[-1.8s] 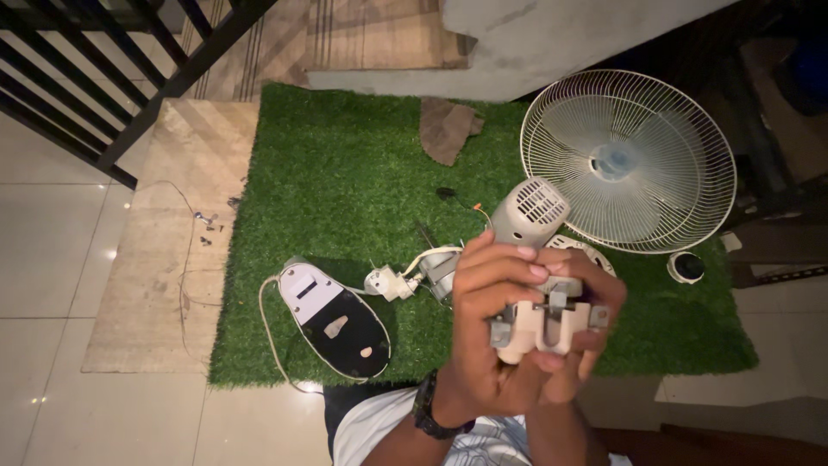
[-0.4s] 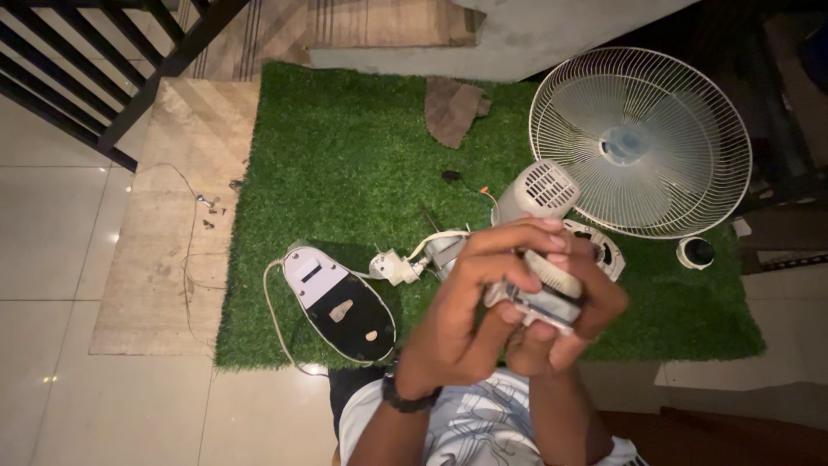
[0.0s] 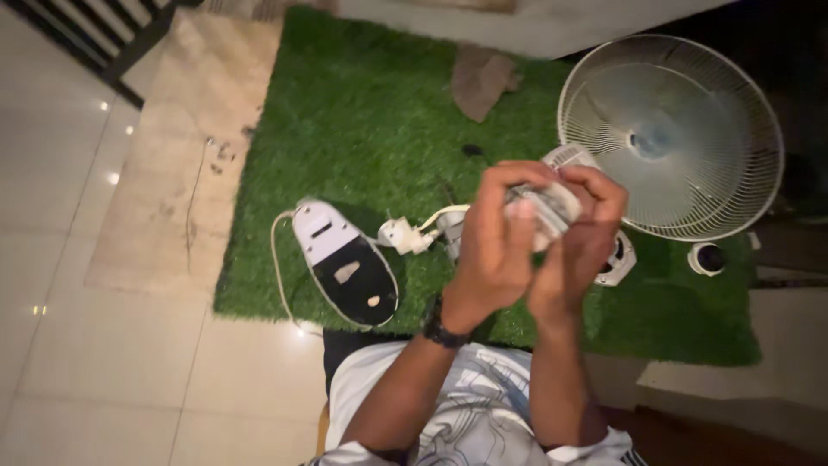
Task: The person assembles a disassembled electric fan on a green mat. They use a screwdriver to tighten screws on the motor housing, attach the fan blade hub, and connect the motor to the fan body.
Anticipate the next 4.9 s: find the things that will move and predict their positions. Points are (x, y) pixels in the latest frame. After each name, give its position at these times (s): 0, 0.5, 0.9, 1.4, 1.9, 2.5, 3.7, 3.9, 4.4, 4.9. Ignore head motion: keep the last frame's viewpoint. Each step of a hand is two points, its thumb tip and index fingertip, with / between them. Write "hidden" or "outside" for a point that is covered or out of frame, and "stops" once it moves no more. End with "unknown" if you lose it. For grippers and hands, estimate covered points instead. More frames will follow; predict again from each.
white plastic oscillation gearbox: (546, 212) (534, 221) (544, 229) (446, 226) (216, 258) (239, 246) (238, 235) stops
left hand: (536, 204)/(543, 186) (503, 179)/(531, 190) (515, 190)/(541, 205) (409, 196)/(449, 211) (217, 238)/(210, 243) (249, 229)/(233, 233) (248, 216)/(230, 223) stops
right hand: (568, 223)/(576, 180) (612, 224)/(567, 205) (585, 213)/(563, 194) (534, 193)/(480, 178) (297, 157)/(282, 148) (290, 172)/(277, 166) (263, 149)/(258, 150) (263, 142)/(259, 142) (252, 165)/(249, 163) (255, 166)/(251, 160)

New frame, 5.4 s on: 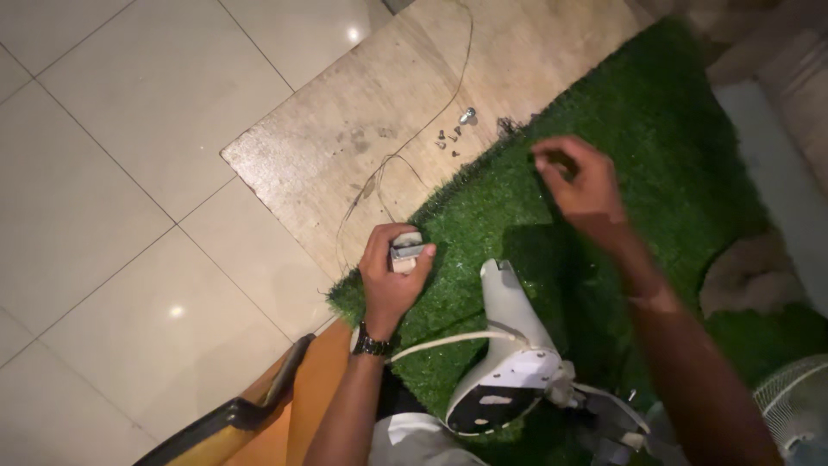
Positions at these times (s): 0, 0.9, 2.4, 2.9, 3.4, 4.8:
white plastic oscillation gearbox: (406, 251) outside (521, 454) outside (517, 439) outside
left hand: (430, 245)/(410, 232) outside/(572, 438) outside/(539, 434) (524, 461)/(546, 446) (515, 429)/(527, 426) (532, 457)/(546, 449)
right hand: (540, 165)/(535, 152) outside (622, 432)/(619, 426) (619, 421)/(628, 396) (652, 404)/(698, 384) (601, 434)/(633, 382)

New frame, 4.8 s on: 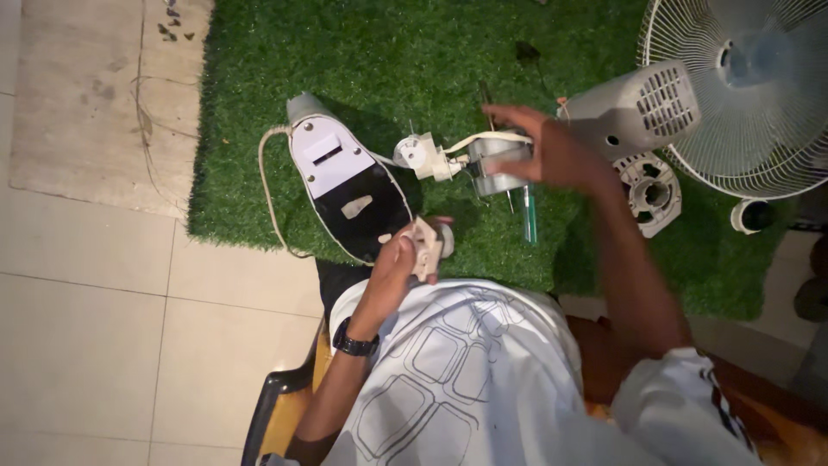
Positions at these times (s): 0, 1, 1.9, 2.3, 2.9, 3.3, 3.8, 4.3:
white plastic oscillation gearbox: (428, 246) (413, 230) (401, 173) (427, 171) (414, 177) (428, 177) (462, 157) (473, 99)
round metal fan motor with white neck joint: (499, 164) (501, 155) (489, 124) (488, 123) (488, 124) (488, 125) (493, 126) (495, 129)
left hand: (402, 234)/(445, 224) (361, 205)/(431, 225) (383, 179)/(415, 168) (387, 168)/(431, 168) (379, 163)/(425, 148) (422, 177)/(420, 147) (457, 184)/(453, 113) (461, 110)/(464, 66)
right hand: (490, 174)/(488, 109) (496, 134)/(506, 114) (482, 88)/(490, 97) (479, 85)/(488, 104) (479, 84)/(488, 105) (478, 87)/(487, 103) (477, 89)/(486, 99) (495, 83)/(495, 102)

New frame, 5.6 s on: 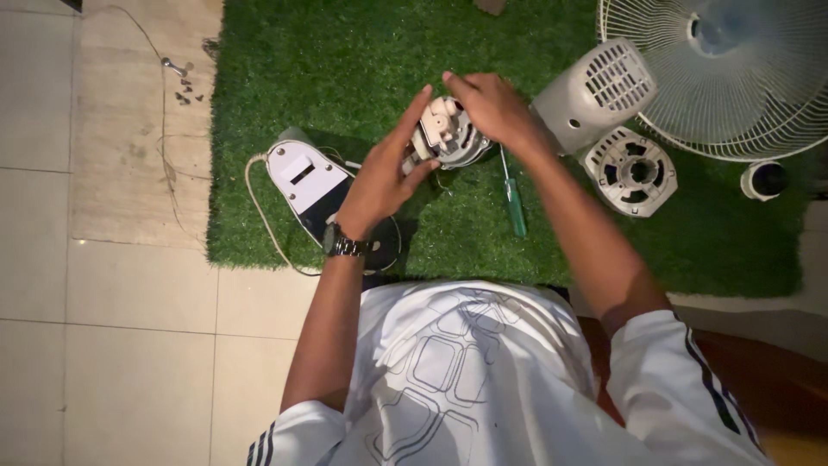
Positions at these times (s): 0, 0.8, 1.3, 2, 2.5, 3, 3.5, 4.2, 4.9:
white plastic oscillation gearbox: (440, 127) (435, 123) (436, 126) (423, 118) (452, 110) (449, 98) (448, 95) (421, 92) (420, 102)
round metal fan motor with white neck joint: (462, 140) (447, 138) (440, 140) (432, 138) (451, 131) (443, 117) (443, 112) (418, 104) (419, 113)
left hand: (439, 170)/(426, 88) (441, 171)/(410, 87) (443, 175)/(404, 89) (438, 170)/(384, 84) (162, 121)/(164, 110) (166, 103)/(170, 95) (155, 99)/(162, 97) (174, 119)/(174, 121) (166, 114)/(160, 116)
right hand: (450, 76)/(461, 113) (458, 91)/(452, 106) (464, 89)/(447, 96) (428, 109)/(429, 91) (451, 97)/(452, 81) (445, 84)/(447, 68) (442, 84)/(445, 73) (417, 88)/(419, 66) (415, 101)/(417, 75)

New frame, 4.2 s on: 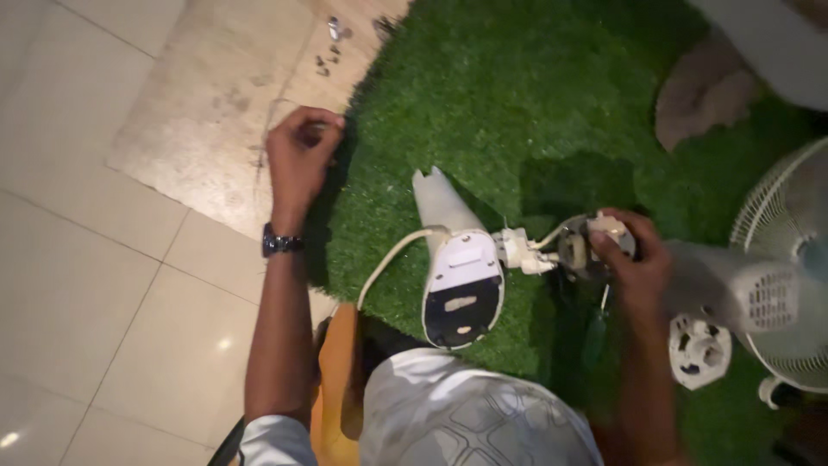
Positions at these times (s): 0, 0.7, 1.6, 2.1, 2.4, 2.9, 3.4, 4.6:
white plastic oscillation gearbox: (595, 242) (594, 255) (584, 265) (582, 265) (581, 269) (652, 294) (658, 302) (675, 310)
round metal fan motor with white neck joint: (585, 250) (587, 263) (580, 273) (585, 274) (587, 278) (643, 302) (651, 307) (666, 318)
left hand: (341, 122)/(337, 120) (339, 115)/(332, 115) (563, 275)/(545, 251) (576, 277)/(554, 251) (578, 280)/(557, 256) (677, 329)/(607, 262) (694, 334)/(609, 264) (699, 345)/(730, 304)
right hand: (595, 239)/(607, 218) (592, 253)/(604, 229) (581, 271)/(594, 242) (580, 265)/(596, 240) (571, 323)/(598, 245) (597, 312)/(655, 277) (608, 310)/(680, 280) (603, 316)/(680, 280)

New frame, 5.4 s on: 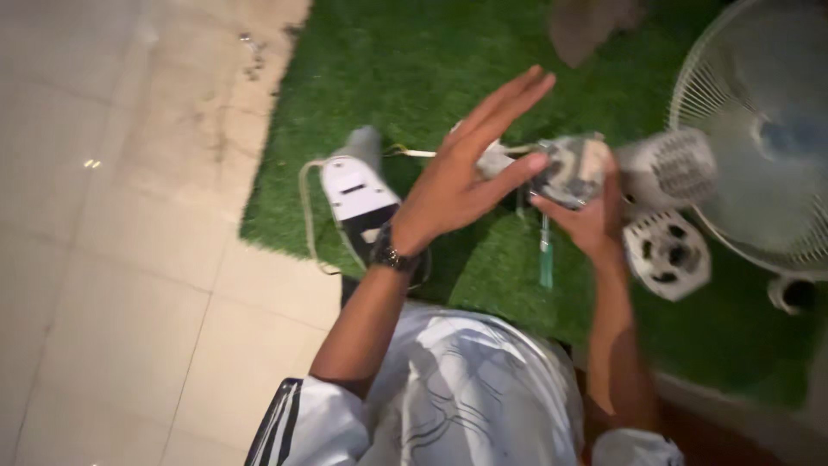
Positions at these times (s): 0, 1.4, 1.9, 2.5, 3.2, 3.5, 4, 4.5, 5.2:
white plastic oscillation gearbox: (578, 166) (576, 172) (575, 174) (568, 174) (561, 173) (568, 173) stops
left hand: (533, 167)/(531, 95) (368, 154)/(364, 143) (552, 204)/(549, 198) (546, 204)/(540, 202) (537, 200)/(533, 203) (544, 203)/(540, 196) (552, 205)/(549, 193) (553, 205)/(549, 192) (553, 209)/(548, 199)

